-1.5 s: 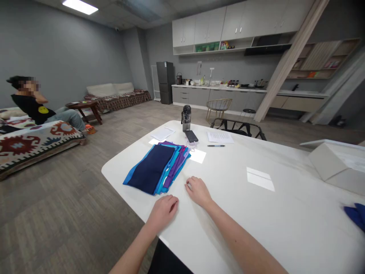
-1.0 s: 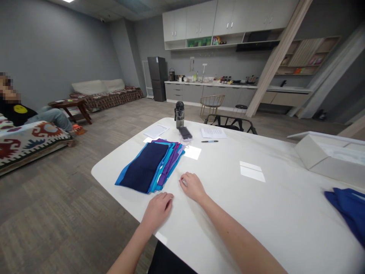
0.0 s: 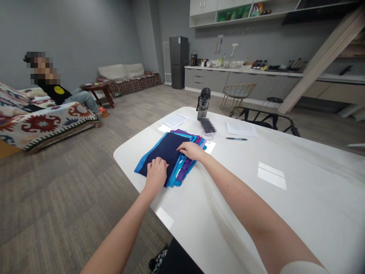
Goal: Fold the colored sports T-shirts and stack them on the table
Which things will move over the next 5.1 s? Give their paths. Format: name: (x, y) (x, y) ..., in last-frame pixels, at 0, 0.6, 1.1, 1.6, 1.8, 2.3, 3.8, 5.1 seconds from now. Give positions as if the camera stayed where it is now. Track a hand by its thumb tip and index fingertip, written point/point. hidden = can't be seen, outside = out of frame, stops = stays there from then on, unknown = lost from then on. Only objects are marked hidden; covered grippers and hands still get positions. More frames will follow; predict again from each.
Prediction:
navy sports T-shirt: (167, 152) (263, 173) (309, 226) (295, 224) (306, 232) (299, 239) (260, 211) (286, 205)
left hand: (167, 164)/(165, 166) (207, 155)/(216, 143) (299, 194)/(291, 176) (269, 203)/(263, 204) (281, 199)/(270, 202) (273, 188)/(260, 178) (221, 165)/(216, 161) (278, 254)/(278, 256)
right hand: (180, 150)/(177, 150) (305, 168)/(292, 169) (334, 241)/(325, 229) (286, 191)/(281, 183) (279, 193)/(271, 188) (286, 208)/(289, 212) (290, 187)/(289, 188) (318, 244)/(309, 229)

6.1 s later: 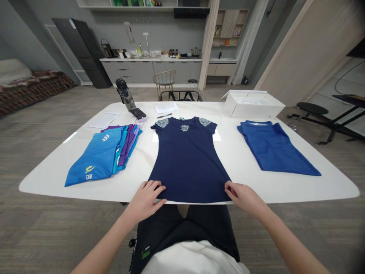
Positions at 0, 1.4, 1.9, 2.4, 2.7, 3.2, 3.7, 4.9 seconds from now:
navy sports T-shirt: (188, 160) (188, 166) (189, 163) (190, 161) (193, 159) (188, 149) (184, 160) (181, 162)
left hand: (163, 196)/(165, 188) (167, 125)/(167, 124) (168, 125)/(164, 120) (192, 118)/(193, 115) (197, 119)/(198, 118) (191, 110)/(192, 109) (178, 122)/(175, 123) (179, 138)/(182, 138)
right hand: (226, 189)/(227, 191) (204, 123)/(204, 122) (198, 124)/(201, 120) (216, 124)/(218, 124) (216, 124)/(218, 127) (202, 107)/(205, 112) (186, 119)/(186, 118) (187, 140)/(187, 140)

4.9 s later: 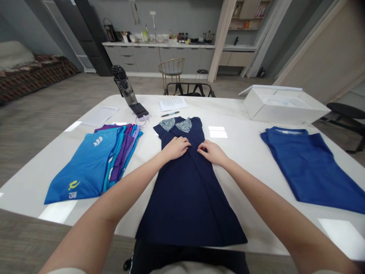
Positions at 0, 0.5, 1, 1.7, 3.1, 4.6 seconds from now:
navy sports T-shirt: (188, 179) (188, 177) (187, 187) (186, 192) (183, 186) (186, 168)
left hand: (188, 148)/(191, 147) (205, 193)/(207, 188) (228, 248)/(228, 240) (207, 253)/(212, 248) (196, 253)/(196, 240) (169, 123)/(164, 122)
right hand: (198, 150)/(198, 151) (221, 212)/(218, 206) (241, 255)/(236, 237) (238, 246)/(229, 232) (226, 240)/(229, 243) (195, 116)/(197, 114)

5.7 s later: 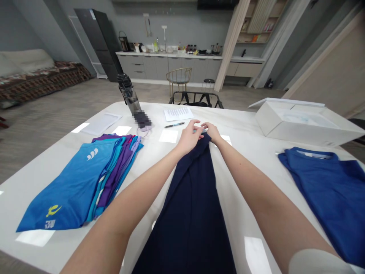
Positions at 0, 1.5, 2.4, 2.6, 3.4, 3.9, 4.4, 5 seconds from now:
navy sports T-shirt: (191, 198) (194, 196) (197, 222) (197, 225) (201, 214) (204, 216) (202, 228) (201, 229)
left hand: (201, 127)/(200, 123) (189, 139)/(190, 131) (173, 268)/(164, 260) outside outside outside outside outside
right hand: (202, 129)/(201, 127) (203, 137)/(205, 134) (182, 196)/(182, 194) (182, 197)/(181, 195) (205, 213)/(205, 209) (207, 270)/(210, 263) outside outside

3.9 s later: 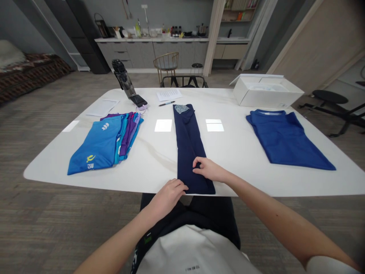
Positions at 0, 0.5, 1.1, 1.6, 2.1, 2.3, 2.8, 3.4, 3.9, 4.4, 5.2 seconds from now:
navy sports T-shirt: (190, 146) (189, 148) (188, 152) (188, 145) (188, 139) (189, 125) (186, 121) (186, 124) (187, 123) (185, 120) (184, 119)
left hand: (184, 192)/(189, 191) (175, 195)/(181, 193) (164, 191)/(179, 191) (176, 178)/(183, 172) (180, 158)/(185, 159) (181, 118)/(182, 121) (177, 102)/(178, 102) (183, 109)/(185, 107) (184, 111)/(185, 107) (183, 119)/(184, 114) (179, 137)/(183, 130)
right hand: (193, 171)/(195, 168) (190, 182)/(194, 179) (216, 187)/(206, 189) (212, 173)/(205, 171) (208, 163)/(203, 164) (203, 122)/(202, 127) (192, 103)/(192, 104) (187, 107)/(185, 104) (188, 110)/(188, 107) (187, 118)/(188, 114) (193, 134)/(193, 127)

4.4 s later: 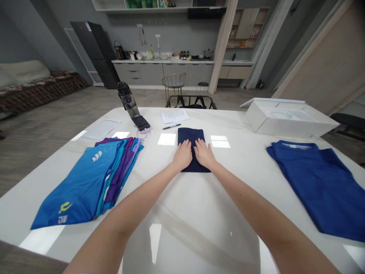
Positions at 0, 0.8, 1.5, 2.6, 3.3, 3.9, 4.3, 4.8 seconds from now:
navy sports T-shirt: (192, 150) (191, 152) (193, 173) (195, 194) (281, 192) outside outside (333, 187)
left hand: (190, 150)/(191, 142) (184, 175)/(189, 166) (179, 201)/(183, 201) (186, 166)/(180, 159) (291, 167)/(278, 154) outside outside/(360, 172) (319, 156)/(312, 153)
right hand: (195, 148)/(195, 141) (202, 172)/(202, 161) (210, 197)/(216, 205) (198, 166)/(203, 165) (317, 173)/(310, 164) outside outside (340, 156)/(339, 153)

